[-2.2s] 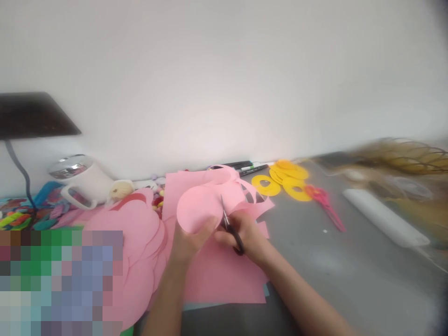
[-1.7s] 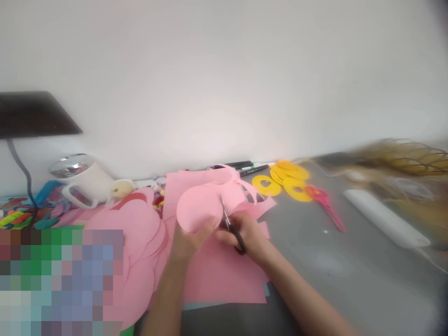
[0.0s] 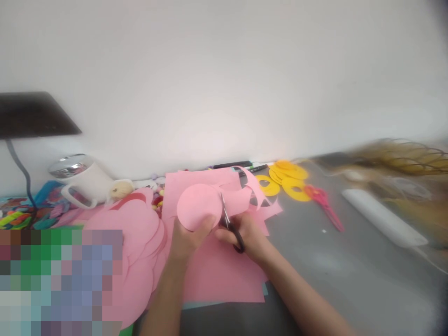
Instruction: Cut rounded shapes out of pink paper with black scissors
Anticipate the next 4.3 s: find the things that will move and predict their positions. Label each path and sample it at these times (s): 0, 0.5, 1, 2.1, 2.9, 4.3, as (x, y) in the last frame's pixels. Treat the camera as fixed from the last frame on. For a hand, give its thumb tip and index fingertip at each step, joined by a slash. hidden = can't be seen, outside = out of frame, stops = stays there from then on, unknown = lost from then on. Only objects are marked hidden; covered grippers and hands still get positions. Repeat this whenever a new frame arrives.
left hand: (215, 213)/(208, 204) (209, 213)/(203, 218) (211, 215)/(197, 206) (208, 215)/(191, 201) stops
right hand: (212, 234)/(229, 231) (212, 234)/(226, 234) (212, 237)/(229, 228) (213, 232)/(217, 223) (212, 232)/(221, 223) (213, 232)/(223, 224)

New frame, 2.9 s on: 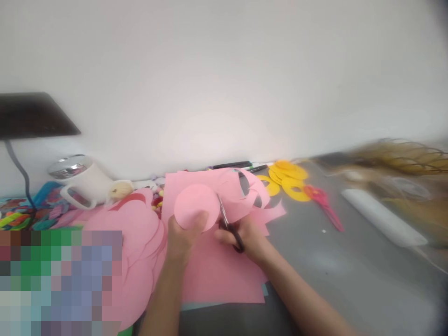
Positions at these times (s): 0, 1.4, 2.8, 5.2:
right hand: (212, 232)/(221, 223) (213, 233)/(223, 224) (213, 234)/(230, 226) (219, 232)/(228, 222)

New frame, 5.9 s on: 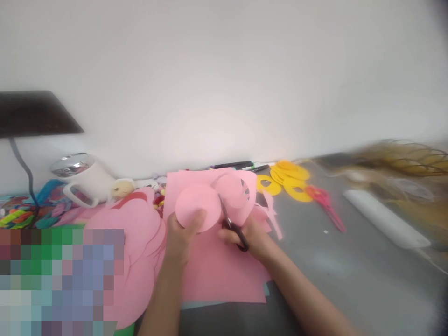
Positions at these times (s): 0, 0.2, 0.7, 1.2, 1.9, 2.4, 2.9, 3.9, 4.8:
black scissors: (231, 224) (231, 224) (232, 223) (243, 209) (232, 224) (232, 224) (241, 212) (233, 220) (230, 225)
curly pink paper offcut: (246, 197) (244, 194) (266, 207) stops
left hand: (208, 214)/(198, 206) (209, 214)/(200, 206) (208, 214)/(199, 206) (209, 215)/(202, 215) (212, 216)/(203, 227) (211, 217)/(203, 225) (213, 217)/(206, 215) (209, 209)/(203, 229) (211, 214)/(199, 237)
right hand: (220, 233)/(232, 228) (221, 234)/(235, 230) (218, 233)/(226, 229) (225, 214)/(228, 209) (214, 233)/(218, 224) (214, 233)/(222, 229) (225, 215)/(229, 215) (215, 225)/(224, 222) (213, 237)/(221, 228)

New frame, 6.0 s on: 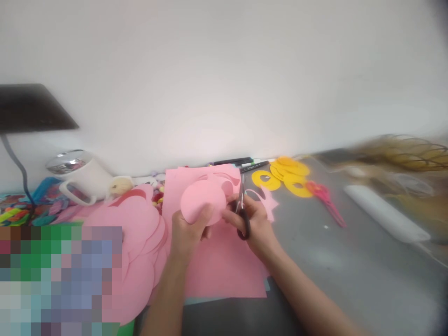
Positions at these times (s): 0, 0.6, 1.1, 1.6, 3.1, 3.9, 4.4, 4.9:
black scissors: (242, 210) (229, 219) stops
right hand: (220, 212)/(228, 206) (213, 228)/(220, 224) (213, 229)/(217, 222) (213, 231)/(219, 222) (212, 231)/(222, 224) stops

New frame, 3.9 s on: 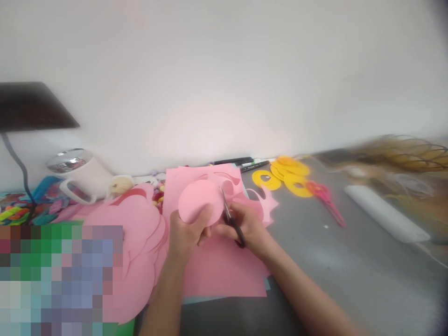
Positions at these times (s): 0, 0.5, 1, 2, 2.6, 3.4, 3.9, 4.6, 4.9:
black scissors: (230, 218) (231, 219) (230, 219) (231, 219) (231, 220) (243, 207) (244, 208) (230, 219) (230, 219)
right hand: (212, 232)/(226, 222) (212, 232)/(223, 222) (213, 233)/(224, 221) (213, 231)/(221, 223) (213, 232)/(223, 225) (222, 210)/(229, 207) (222, 212)/(230, 207) (215, 232)/(218, 223) (213, 231)/(221, 223)

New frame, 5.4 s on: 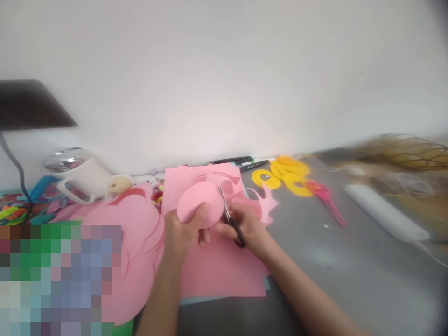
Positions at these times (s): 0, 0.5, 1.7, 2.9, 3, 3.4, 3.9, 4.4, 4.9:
black scissors: (230, 218) (244, 205) (228, 219) (229, 219) (229, 219) (229, 219) (229, 220) (242, 207) (228, 219)
left hand: (209, 212)/(204, 235) (216, 211)/(213, 229) (207, 208)/(204, 224) (205, 209)/(202, 226) (205, 209)/(201, 227) (205, 211)/(201, 229) (206, 210)/(201, 230) (212, 214)/(206, 229) (206, 204)/(201, 226)
right hand: (212, 230)/(220, 223) (222, 206)/(230, 204) (212, 232)/(219, 222) (212, 232)/(221, 223) (212, 231)/(221, 223) (212, 234)/(222, 223) (211, 234)/(219, 222) (219, 209)/(228, 209) (213, 229)/(221, 221)

